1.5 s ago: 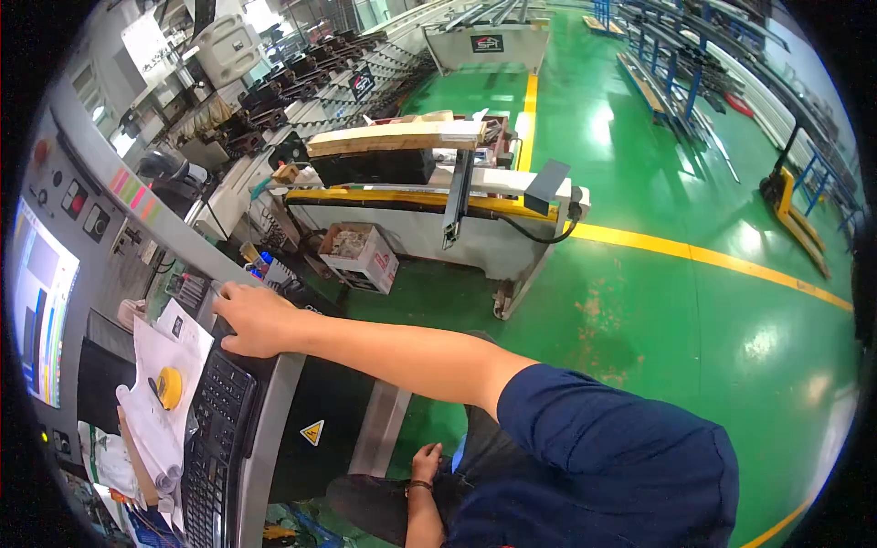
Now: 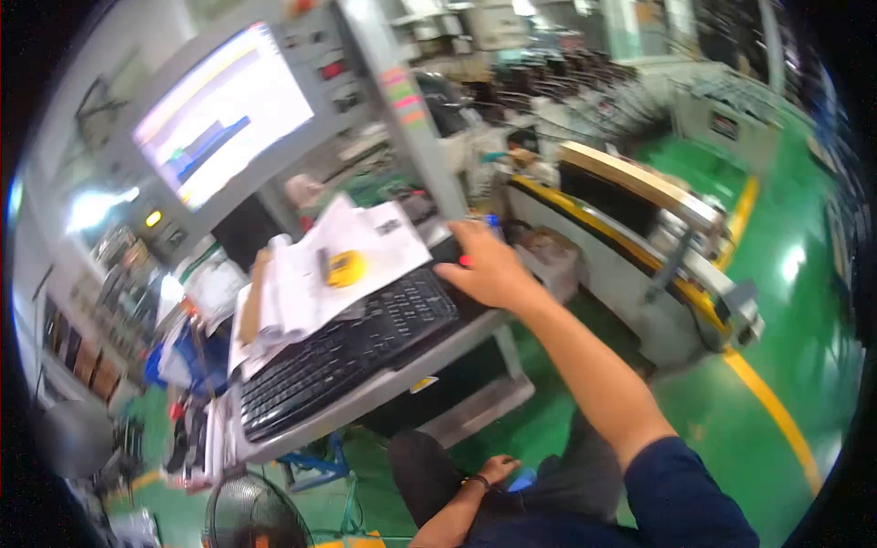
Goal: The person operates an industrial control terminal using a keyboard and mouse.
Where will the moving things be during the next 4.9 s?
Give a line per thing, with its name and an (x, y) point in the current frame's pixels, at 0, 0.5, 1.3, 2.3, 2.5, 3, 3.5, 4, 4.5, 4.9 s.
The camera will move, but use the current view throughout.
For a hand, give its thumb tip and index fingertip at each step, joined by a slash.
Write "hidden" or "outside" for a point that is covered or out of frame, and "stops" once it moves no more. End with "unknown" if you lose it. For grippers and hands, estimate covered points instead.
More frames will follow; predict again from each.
right hand: (442, 269)/(450, 223) (452, 273)/(450, 235) (454, 275)/(447, 249) (455, 275)/(447, 248) (455, 275)/(447, 248) (455, 274)/(449, 248) (454, 273)/(448, 244) stops

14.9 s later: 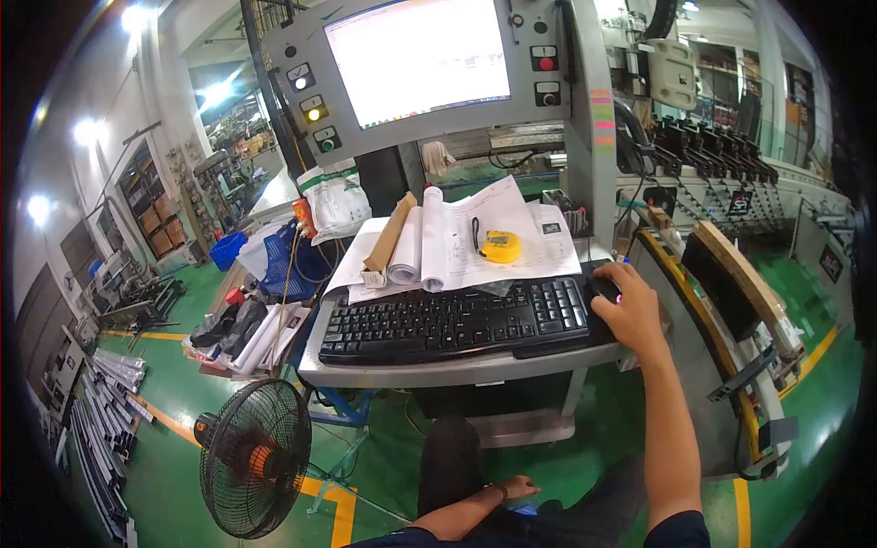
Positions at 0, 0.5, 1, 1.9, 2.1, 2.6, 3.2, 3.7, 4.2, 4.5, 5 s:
left hand: (543, 492)/(533, 486) (542, 491)/(533, 486) (542, 492)/(533, 486) (544, 490)/(534, 487) (543, 491)/(534, 486) (544, 491)/(533, 487) (544, 491)/(534, 487) (544, 492)/(533, 486) (544, 491)/(534, 487) (548, 487)/(542, 483) (400, 422)/(477, 337)

